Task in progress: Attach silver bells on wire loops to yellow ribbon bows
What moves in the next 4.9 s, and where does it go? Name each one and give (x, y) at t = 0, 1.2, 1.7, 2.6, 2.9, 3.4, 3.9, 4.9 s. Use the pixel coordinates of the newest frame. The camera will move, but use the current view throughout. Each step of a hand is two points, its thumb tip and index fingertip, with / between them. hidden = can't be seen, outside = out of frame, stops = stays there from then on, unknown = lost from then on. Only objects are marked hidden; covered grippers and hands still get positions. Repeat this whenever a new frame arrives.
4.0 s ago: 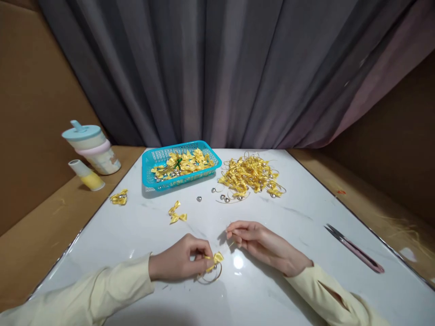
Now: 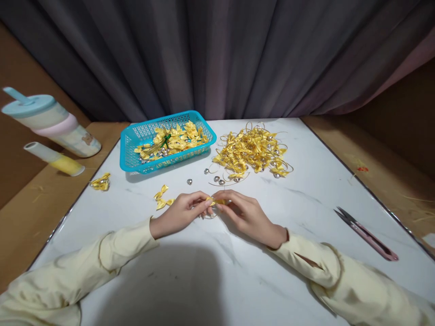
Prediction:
right hand: (221, 206)/(214, 202) (222, 204)/(215, 205) (222, 205)/(214, 205) (220, 205)/(214, 207) (220, 206)/(214, 206) (220, 206)/(214, 206) (238, 181)/(228, 178) (221, 210)/(216, 215)

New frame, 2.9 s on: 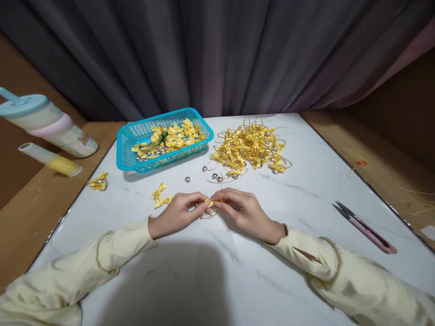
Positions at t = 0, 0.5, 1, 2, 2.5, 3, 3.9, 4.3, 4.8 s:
yellow ribbon bow with silver bell and wire loop: (209, 204) (210, 204) (214, 200) (212, 197) stops
left hand: (210, 204)/(212, 208) (212, 202)/(211, 209) (211, 200)/(211, 205) (210, 198)/(210, 204) (212, 197)/(212, 203) (211, 197)/(211, 203) stops
right hand: (218, 203)/(211, 203) (218, 203)/(211, 204) (235, 177)/(225, 175) (219, 207)/(214, 212) (217, 209)/(222, 220) (217, 209)/(221, 219) (215, 206)/(217, 218) stops

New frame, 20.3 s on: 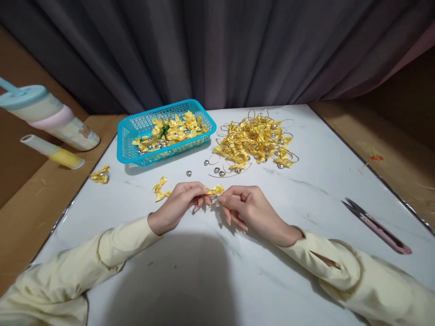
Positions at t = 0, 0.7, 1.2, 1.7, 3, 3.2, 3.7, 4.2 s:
right hand: (219, 198)/(222, 211) (218, 197)/(222, 210) (218, 198)/(222, 210) (218, 198)/(222, 211) (220, 199)/(215, 203) (221, 198)/(217, 204) (219, 198)/(220, 210) (216, 197)/(218, 211)

